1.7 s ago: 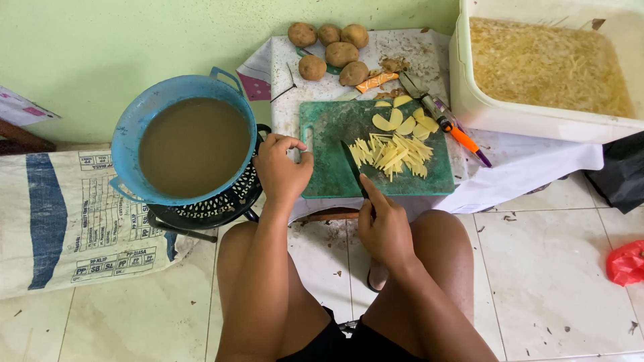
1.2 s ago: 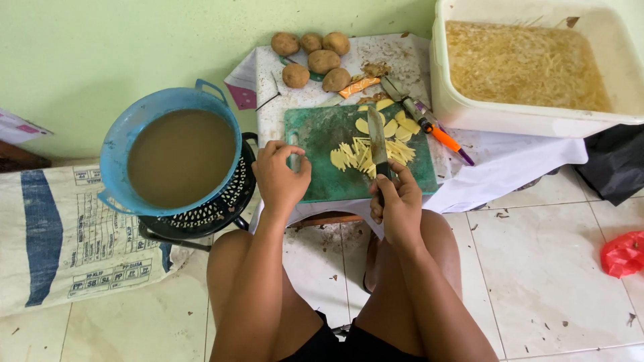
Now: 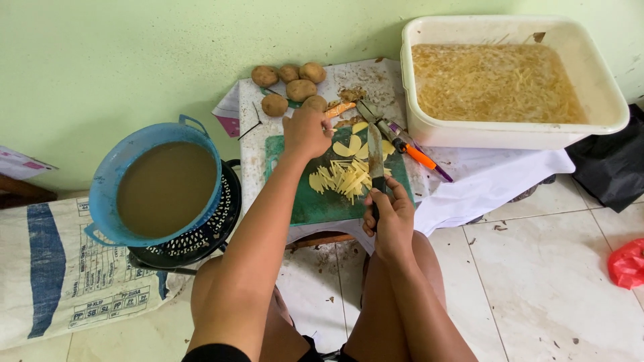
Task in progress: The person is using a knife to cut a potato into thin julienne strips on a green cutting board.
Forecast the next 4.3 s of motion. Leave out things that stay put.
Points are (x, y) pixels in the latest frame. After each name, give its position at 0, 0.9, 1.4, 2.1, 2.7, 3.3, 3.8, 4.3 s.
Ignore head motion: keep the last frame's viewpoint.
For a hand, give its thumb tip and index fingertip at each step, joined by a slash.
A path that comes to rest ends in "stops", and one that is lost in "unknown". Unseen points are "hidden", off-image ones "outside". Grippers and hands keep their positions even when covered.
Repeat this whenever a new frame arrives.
black-handled kitchen knife: (377, 171) (314, 204) (310, 203) (304, 202) (304, 202) (305, 201) (319, 201) (305, 207)
small potato slice: (331, 130) hidden hidden (288, 192) (290, 192) (290, 193) hidden hidden
left hand: (330, 132)/(327, 134) (290, 194)/(292, 189) (293, 197)/(297, 196) stops
right hand: (377, 192)/(381, 176) (325, 225)/(320, 209) (326, 229)/(314, 205) (318, 234)/(308, 206) (317, 237)/(307, 207) (316, 232)/(306, 203) (332, 233)/(324, 206) (319, 239)/(308, 210)

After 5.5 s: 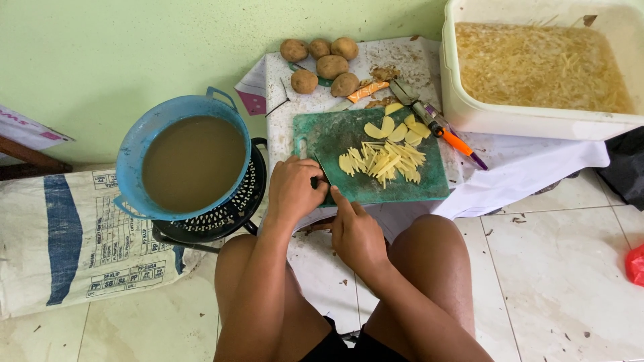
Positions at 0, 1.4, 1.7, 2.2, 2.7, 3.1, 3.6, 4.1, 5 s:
black-handled kitchen knife: (331, 185) (330, 184) (329, 183) (330, 184) (332, 187) (351, 186) (370, 178) (362, 184) (350, 199)
left hand: (320, 182)/(323, 184) (309, 178)/(312, 177) (312, 178)/(312, 176) (316, 178)/(310, 177) (317, 180)/(311, 179) (318, 180)/(312, 180) (366, 178)/(365, 169) (348, 163)/(356, 151) (290, 142)/(310, 138)
right hand: (342, 215)/(333, 190) (344, 218)/(335, 189) (341, 215)/(333, 188) (343, 218)/(334, 190) (347, 220)/(337, 191) (363, 216)/(353, 188) (380, 206)/(373, 190) (371, 209)/(362, 188) (357, 226)/(351, 205)

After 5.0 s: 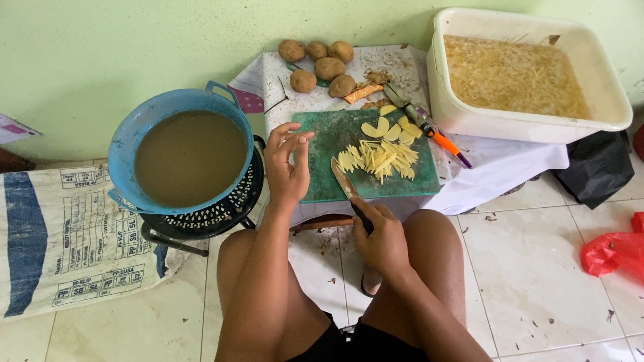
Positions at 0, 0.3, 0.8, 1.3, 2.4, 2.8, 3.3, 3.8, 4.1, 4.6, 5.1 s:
black-handled kitchen knife: (350, 193) (347, 185) (350, 181) (380, 177) (387, 199) (387, 209) (350, 183) (364, 181) (376, 181) (389, 193) (373, 195)
pile of julienned potato strips: (381, 159) (381, 159) (381, 158) (388, 156) (393, 157) (391, 155) (391, 155) (388, 157) (395, 156) (398, 155) (393, 157)
left hand: (300, 136)/(316, 134) (299, 135)/(315, 135) (305, 138)/(320, 138) (312, 138)/(322, 139) (407, 181)/(405, 153) (421, 178)/(424, 147) (339, 136)/(351, 110) (343, 137)/(354, 113) (366, 143)/(364, 125) (401, 168)/(391, 157) (384, 153)/(383, 141)
right hand: (357, 219)/(351, 199) (354, 211)/(349, 191) (354, 208)/(352, 190) (382, 209)/(383, 186) (381, 205)/(380, 196) (379, 208)/(374, 209) (355, 207)/(352, 187) (366, 204)/(365, 182) (376, 203)/(376, 182) (386, 201)/(389, 185) (368, 203)/(369, 186)

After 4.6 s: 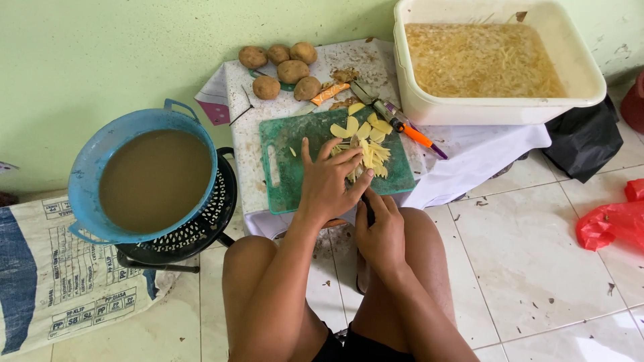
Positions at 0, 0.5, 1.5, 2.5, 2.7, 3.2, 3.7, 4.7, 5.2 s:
black-handled kitchen knife: (364, 195) (348, 200) (332, 187) (340, 189) (341, 193) (347, 182) (356, 181) (365, 195) (360, 170)
left hand: (371, 170)/(363, 159) (351, 157)/(353, 143) (266, 132)/(286, 122) (270, 133)/(292, 125) (271, 134)/(293, 125) (270, 136)/(293, 128) (286, 135)/(302, 131) (373, 162)/(364, 152) (333, 140)/(331, 126)
right hand: (362, 203)/(364, 187) (343, 208)/(343, 191) (336, 213)/(334, 192) (345, 216)/(342, 197) (344, 220)/(341, 203) (351, 206)/(348, 188) (359, 202)/(357, 182) (361, 202)/(360, 186) (375, 198)/(369, 180)

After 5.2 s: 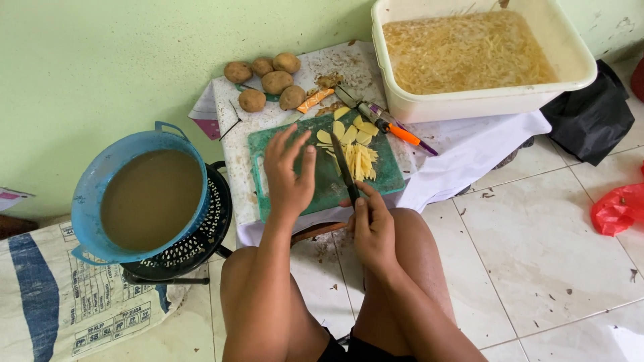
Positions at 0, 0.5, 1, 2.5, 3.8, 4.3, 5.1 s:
black-handled kitchen knife: (346, 174) (362, 172) (360, 174) (318, 196) (309, 192) (311, 192) (314, 196)
oval potato slice: (324, 137) (324, 135) (323, 137) hidden (298, 178) (295, 181) hidden
left hand: (311, 148)/(312, 133) (322, 140)/(328, 133) (326, 142)/(326, 138) (296, 182)/(297, 175) (296, 188)/(297, 184) stops
right hand: (363, 202)/(356, 184) (378, 192)/(369, 174) (374, 194)/(367, 177) (331, 216)/(324, 194) (325, 218)/(314, 196) (326, 218)/(315, 198) (331, 221)/(318, 201)

